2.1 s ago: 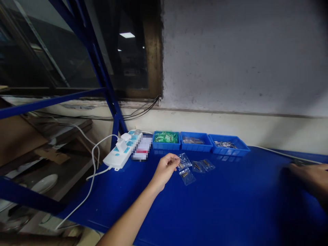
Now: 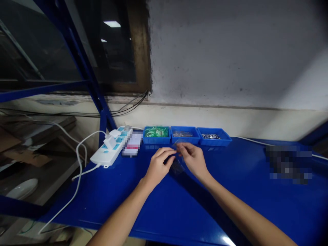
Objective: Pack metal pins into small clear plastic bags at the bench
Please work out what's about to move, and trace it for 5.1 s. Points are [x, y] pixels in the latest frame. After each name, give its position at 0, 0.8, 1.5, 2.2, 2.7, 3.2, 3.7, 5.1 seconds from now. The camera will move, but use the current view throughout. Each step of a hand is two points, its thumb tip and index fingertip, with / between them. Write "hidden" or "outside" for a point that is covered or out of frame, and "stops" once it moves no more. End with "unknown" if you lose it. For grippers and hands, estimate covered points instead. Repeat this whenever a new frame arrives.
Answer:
small clear plastic bag of pins: [176, 148] [177, 157] [173, 163] [179, 154] [179, 155] [181, 151] [173, 154] [177, 153]
left hand: [173, 157]/[177, 153] [172, 158]/[175, 159] [173, 154]/[172, 157] [173, 152]/[179, 161] [174, 158]/[176, 159] [175, 157]/[177, 156] [170, 153]/[171, 153] [174, 157]/[176, 157]
right hand: [180, 144]/[177, 145] [180, 154]/[180, 161] [181, 163]/[173, 159] [183, 157]/[181, 159] [187, 162]/[180, 159] [183, 156]/[178, 157] [180, 164]/[172, 157] [182, 156]/[178, 155]

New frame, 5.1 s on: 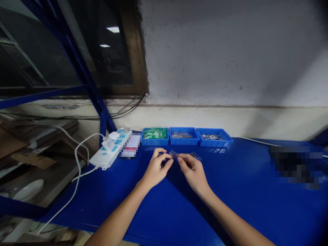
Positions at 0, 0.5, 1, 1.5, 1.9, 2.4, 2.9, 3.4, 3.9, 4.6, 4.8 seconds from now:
small clear plastic bag of pins: [174, 155] [172, 157] [177, 158] [172, 154] [180, 161] [169, 157] [177, 161] [171, 158] [178, 159] [167, 158] [168, 153]
left hand: [171, 159]/[174, 159] [169, 156]/[171, 156] [175, 163]/[177, 164] [168, 156]/[169, 164] [174, 164]/[178, 160] [165, 151]/[171, 158] [172, 161]/[176, 162] [167, 154]/[173, 166] [171, 161]/[176, 158] [169, 155]/[170, 162] [168, 155]/[170, 155]
right hand: [179, 158]/[175, 157] [180, 159]/[173, 163] [182, 156]/[179, 159] [177, 166]/[170, 158] [183, 155]/[176, 162] [177, 163]/[172, 160] [179, 159]/[176, 170] [178, 162]/[172, 160] [183, 155]/[178, 164] [178, 166]/[174, 166] [182, 164]/[183, 170]

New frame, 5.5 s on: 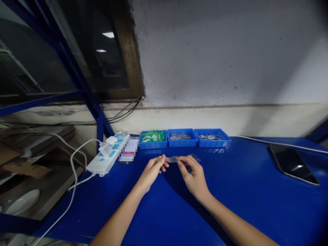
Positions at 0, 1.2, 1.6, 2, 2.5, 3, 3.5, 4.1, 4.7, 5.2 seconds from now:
small clear plastic bag of pins: [172, 159] [169, 162] [175, 165] [171, 157] [174, 157] [178, 157] [185, 152] [178, 153] [181, 158] [178, 156]
left hand: [166, 157]/[171, 162] [166, 159]/[171, 160] [170, 167]/[176, 166] [165, 154]/[167, 157] [184, 152]/[186, 145] [172, 158]/[173, 158] [173, 153]/[180, 149] [173, 149]/[176, 151] [176, 159]/[180, 155] [174, 154]/[178, 160]
right hand: [179, 162]/[175, 161] [172, 173]/[166, 169] [178, 159]/[175, 164] [176, 169]/[168, 163] [181, 180]/[175, 178] [181, 167]/[178, 165] [187, 153]/[185, 160] [183, 156]/[179, 155] [184, 155]/[181, 165] [184, 159]/[182, 159]

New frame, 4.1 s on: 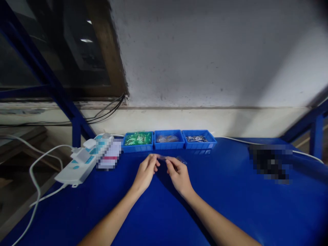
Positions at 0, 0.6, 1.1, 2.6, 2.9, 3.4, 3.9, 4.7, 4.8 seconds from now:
small clear plastic bag of pins: [162, 158] [165, 164] [162, 162] [166, 166] [162, 162] [165, 164] [163, 165] stops
left hand: [156, 154]/[161, 156] [160, 165]/[164, 161] [158, 160]/[163, 165] [164, 170]/[167, 167] [158, 161]/[163, 167] [159, 163]/[163, 162] [158, 162]/[163, 168] [157, 160]/[163, 167] [156, 159]/[161, 166]
right hand: [167, 161]/[163, 160] [169, 160]/[165, 171] [168, 164]/[167, 165] [169, 161]/[165, 167] [166, 165]/[163, 162] [169, 162]/[165, 172] [168, 167]/[164, 165] [166, 165]/[162, 163] [165, 166]/[161, 163]

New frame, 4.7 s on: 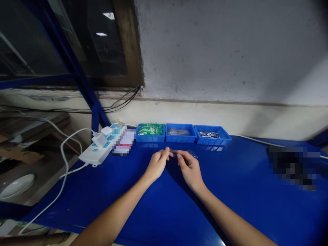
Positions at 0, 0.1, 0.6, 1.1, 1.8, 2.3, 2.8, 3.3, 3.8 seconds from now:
small clear plastic bag of pins: [174, 152] [174, 152] [174, 150] [179, 152] [181, 155] [172, 154] [179, 153] [171, 153] [179, 154]
left hand: [170, 149]/[174, 157] [169, 148]/[173, 156] [169, 151]/[171, 152] [175, 154]/[178, 158] [174, 157]/[178, 155] [169, 148]/[173, 154] [173, 155]/[178, 154] [168, 148]/[173, 155] [174, 157]/[179, 155]
right hand: [178, 155]/[174, 153] [178, 156]/[173, 153] [180, 155]/[174, 153] [183, 152]/[179, 152] [185, 151]/[180, 159] [178, 157]/[172, 153] [183, 150]/[182, 161] [177, 157]/[172, 153] [182, 151]/[182, 163]

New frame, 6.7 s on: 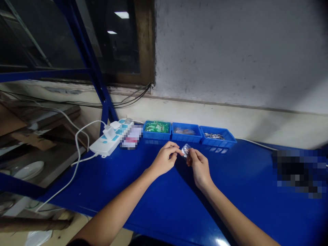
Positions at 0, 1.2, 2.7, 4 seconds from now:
small clear plastic bag of pins: [186, 150] [184, 153] [224, 124] hidden
small clear plastic bags with metal pins: [194, 153] [194, 153] [194, 153] [183, 155]
left hand: [176, 153]/[184, 155] [176, 155]/[184, 146] [192, 168]/[194, 155] [181, 153]/[180, 154]
right hand: [190, 149]/[186, 154] [186, 150]/[182, 156] [218, 126]/[215, 123] [185, 153]/[185, 156]

